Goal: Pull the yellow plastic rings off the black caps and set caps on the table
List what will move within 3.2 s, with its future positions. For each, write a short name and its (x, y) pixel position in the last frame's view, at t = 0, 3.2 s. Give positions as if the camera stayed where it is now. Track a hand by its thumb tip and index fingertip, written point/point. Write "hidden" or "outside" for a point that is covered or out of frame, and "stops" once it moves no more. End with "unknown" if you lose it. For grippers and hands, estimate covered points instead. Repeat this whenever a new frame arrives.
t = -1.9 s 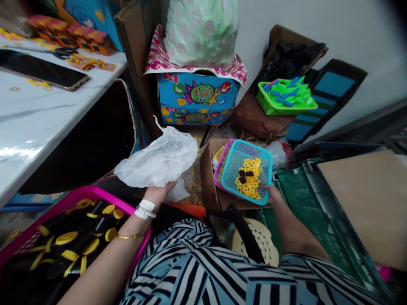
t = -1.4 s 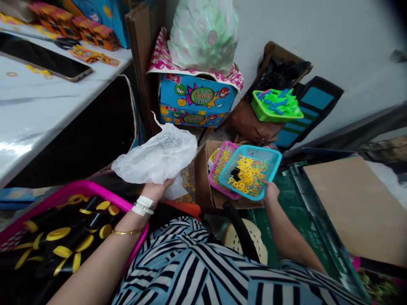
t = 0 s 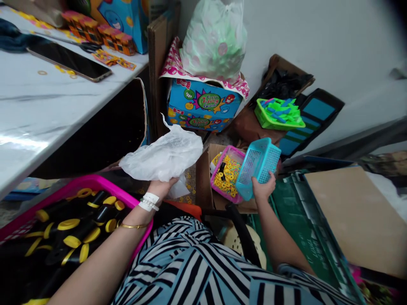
white plastic bag: (164, 156) (141, 153)
blue plastic basket: (258, 168) (271, 167)
small pink basket: (229, 174) (240, 178)
left hand: (179, 176)/(173, 164) (151, 157)/(158, 155)
right hand: (253, 177)/(269, 172) (247, 163)/(245, 163)

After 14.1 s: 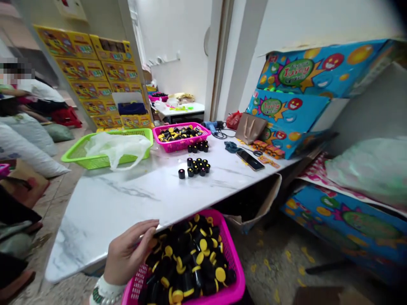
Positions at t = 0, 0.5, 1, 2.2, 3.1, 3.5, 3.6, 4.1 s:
handful of yellow plastic rings: hidden hidden (257, 223) (150, 175) stops
black cap with pink dot: (181, 174) (181, 174) (181, 174) (181, 174) (181, 174) (176, 173) (175, 169) (161, 201)

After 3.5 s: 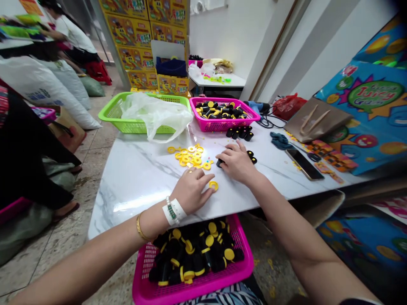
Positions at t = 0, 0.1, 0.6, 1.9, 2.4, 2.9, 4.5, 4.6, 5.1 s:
black cap with pink dot: (220, 163) (222, 158) (202, 191) (201, 189) (196, 185) (204, 179) hidden hidden hidden
yellow plastic ring: (214, 186) (214, 187) (207, 182) (214, 185) (221, 184) (253, 217) hidden hidden (252, 208)
left hand: (214, 186)/(214, 175) (216, 185)/(215, 169) (198, 197)/(200, 190) (201, 196)/(203, 187) (198, 193)/(199, 179) (210, 172)/(205, 175) (205, 174)/(208, 168) (204, 172)/(204, 170) (189, 174)/(194, 171)
right hand: (224, 162)/(217, 157) (222, 163)/(217, 157) (211, 185)/(208, 180) (223, 179)/(227, 180) (227, 176)/(229, 181) (240, 200)/(238, 201) (274, 254)/(270, 252) (252, 233)/(247, 230) (237, 211)/(241, 218)

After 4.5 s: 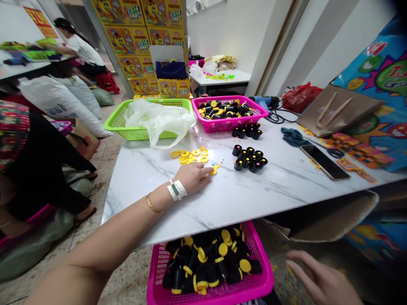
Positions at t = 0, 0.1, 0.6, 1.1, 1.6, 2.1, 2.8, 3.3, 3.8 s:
yellow plastic ring: hidden hidden (262, 218) (234, 190) (228, 191) stops
left hand: (210, 179)/(213, 172) (209, 177)/(209, 174) (193, 179)/(198, 176) (207, 174)/(207, 173) (198, 165)/(196, 169) (180, 155)/(183, 155) (179, 152)/(180, 155) (182, 153)/(179, 151) (184, 149)/(185, 155)
right hand: (292, 266)/(287, 263) (264, 243)/(259, 239) (246, 220)/(251, 227) (229, 186)/(233, 188) (198, 154)/(195, 150) (198, 149)/(196, 145) (227, 196)/(235, 178) (228, 196)/(230, 179) (228, 197)/(229, 182)

